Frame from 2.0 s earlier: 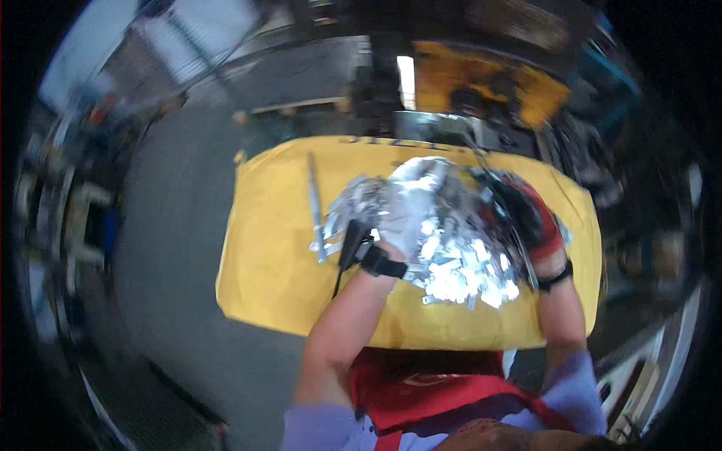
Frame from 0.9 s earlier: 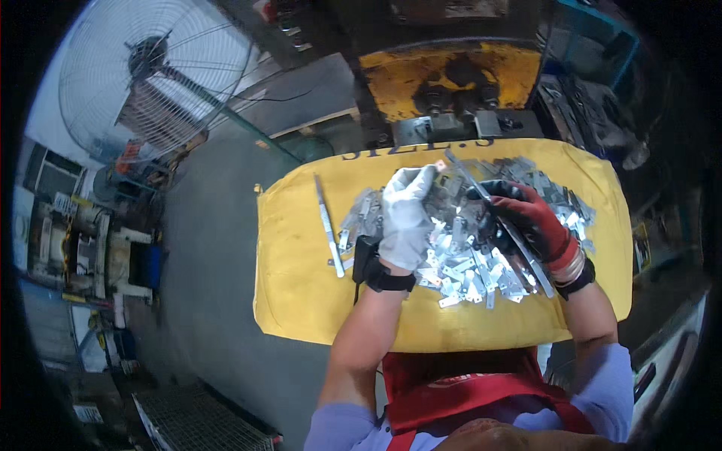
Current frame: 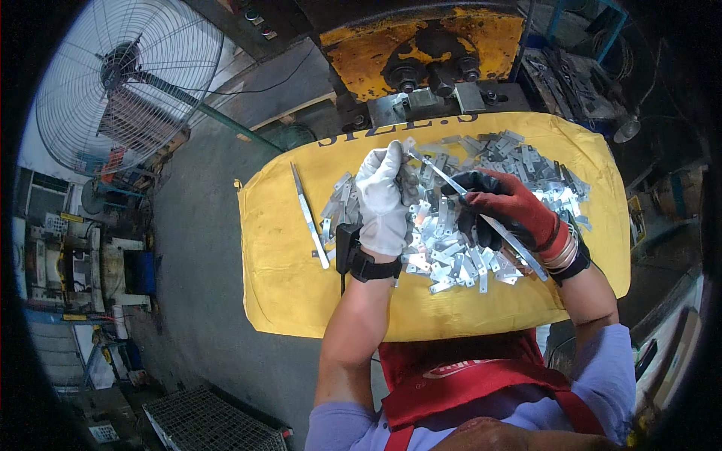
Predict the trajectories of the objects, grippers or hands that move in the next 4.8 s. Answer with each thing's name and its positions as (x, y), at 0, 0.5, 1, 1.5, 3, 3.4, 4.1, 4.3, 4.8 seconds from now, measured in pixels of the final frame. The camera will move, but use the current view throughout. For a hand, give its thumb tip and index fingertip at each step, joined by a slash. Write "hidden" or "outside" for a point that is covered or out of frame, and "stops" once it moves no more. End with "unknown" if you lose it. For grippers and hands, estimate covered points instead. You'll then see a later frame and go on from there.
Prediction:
long steel tweezers: (485, 215) (490, 185) (491, 165) (503, 177) (533, 182) (527, 185) (509, 185) (503, 191) (501, 190)
small flat metal plate with holes: (406, 145) (431, 107) (424, 97) hidden hidden hidden hidden hidden hidden
small flat metal plate with holes: hidden hidden hidden hidden hidden (428, 169) (417, 146) (431, 153) (437, 153)
left hand: (390, 145)/(407, 156) (381, 141)/(404, 154) (390, 143)/(411, 153) (390, 144)/(412, 155) (435, 174)/(417, 160) (433, 181)/(421, 172) (417, 150)/(418, 147) (429, 158)/(431, 152) (433, 159)/(435, 155)
right hand: (473, 197)/(459, 193) (475, 160)/(462, 158) (469, 123)/(452, 132) (498, 148)/(471, 156) (528, 157)/(503, 141) (520, 154)/(495, 145) (508, 160)/(487, 159) (496, 170)/(478, 167) (493, 169)/(475, 169)

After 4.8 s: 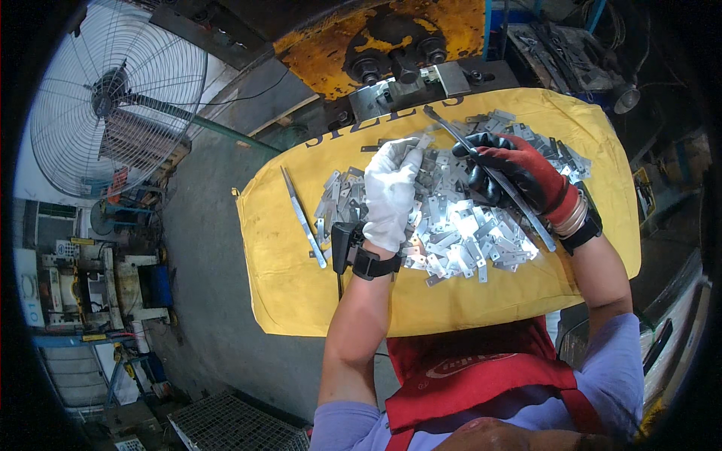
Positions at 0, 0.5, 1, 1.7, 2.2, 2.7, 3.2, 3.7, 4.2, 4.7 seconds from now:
long steel tweezers: (494, 174) (494, 174) (494, 175) (494, 176) (493, 176) (491, 183) (484, 193) (489, 180) (481, 155) hidden
small flat metal plate with holes: (424, 141) (427, 144) (428, 144) (430, 145) (432, 145) (392, 133) (400, 131) (417, 110) (412, 81) hidden
small flat metal plate with holes: hidden hidden hidden hidden hidden hidden hidden (390, 130) (411, 129) hidden
left hand: (420, 148)/(422, 143) (424, 150)/(426, 145) (426, 152)/(429, 145) (428, 153)/(431, 146) (427, 152)/(430, 146) (387, 139)/(390, 134) (392, 141)/(397, 131) (389, 140)/(399, 133) (410, 138)/(417, 132) (416, 136)/(414, 128)

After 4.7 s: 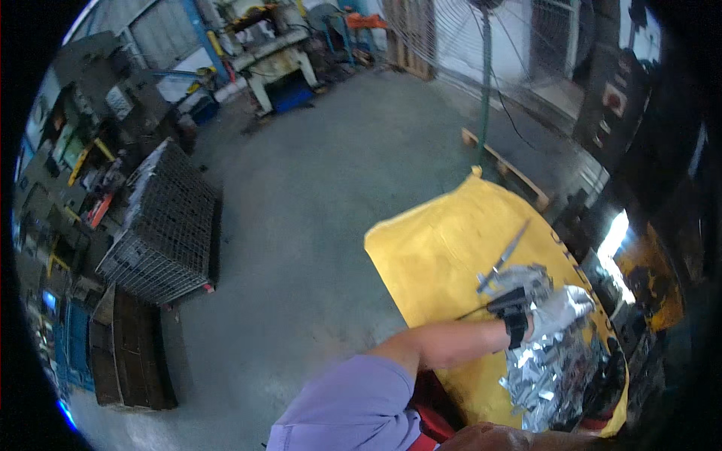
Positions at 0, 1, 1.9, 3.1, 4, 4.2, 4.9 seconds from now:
long steel tweezers: hidden hidden (593, 367) (575, 362) (592, 350) (591, 355) (591, 357)
small flat metal plate with holes: hidden hidden (577, 290) (584, 287) (608, 279) stops
left hand: (581, 308)/(582, 302) (590, 295)/(589, 292) (571, 293)/(577, 291) (578, 283)/(574, 290) stops
right hand: (618, 369)/(615, 350) (625, 348)/(619, 331) (609, 345)/(601, 328) (583, 352)/(578, 340) (607, 328)/(596, 314) (609, 337)/(594, 324) (604, 337)/(594, 326)

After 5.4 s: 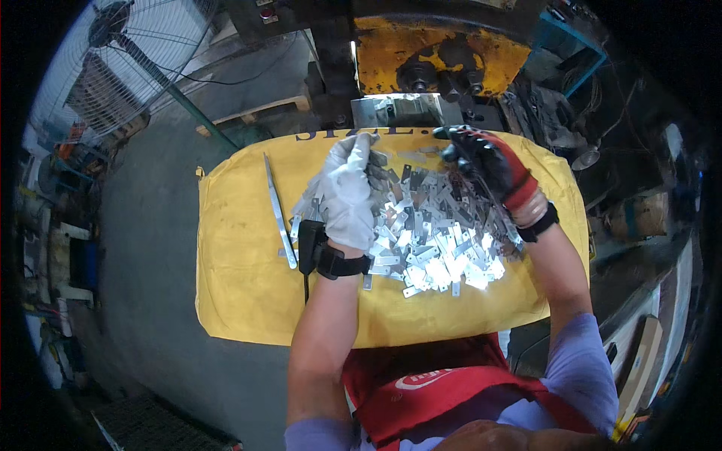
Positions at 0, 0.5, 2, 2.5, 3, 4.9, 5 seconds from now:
long steel tweezers: (478, 177) (512, 176) (499, 183) (492, 195) (487, 195) stops
small flat metal plate with holes: (372, 139) hidden (399, 153) (403, 157) (420, 167) (434, 171) (434, 171)
left hand: (365, 135)/(375, 139) (394, 164)/(382, 154) (397, 159)/(398, 154) (407, 161)/(403, 159) (416, 170)/(417, 161) (426, 176)/(425, 168) (426, 176)/(425, 169)
right hand: (485, 134)/(448, 135) (516, 152)/(495, 144) (499, 171)/(483, 158) (492, 174)/(473, 162) (487, 182)/(469, 170) (483, 176)/(465, 170) (483, 175)/(465, 170)

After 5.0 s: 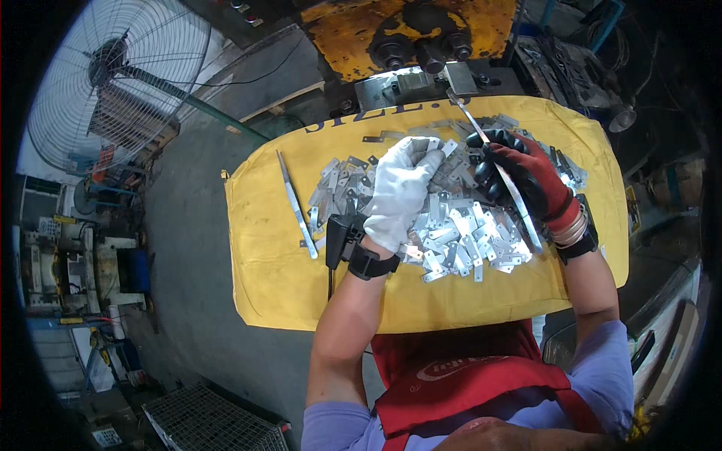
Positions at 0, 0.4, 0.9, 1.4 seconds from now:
small flat metal plate with holes: (448, 148) (449, 148) (448, 146) (422, 132)
left hand: (439, 154)/(438, 146) (438, 156)/(438, 147) (439, 154)/(438, 146) (412, 139)/(412, 133)
right hand: (499, 148)/(479, 143) (496, 146)/(476, 144) (496, 149)/(477, 144) (493, 159)/(471, 156)

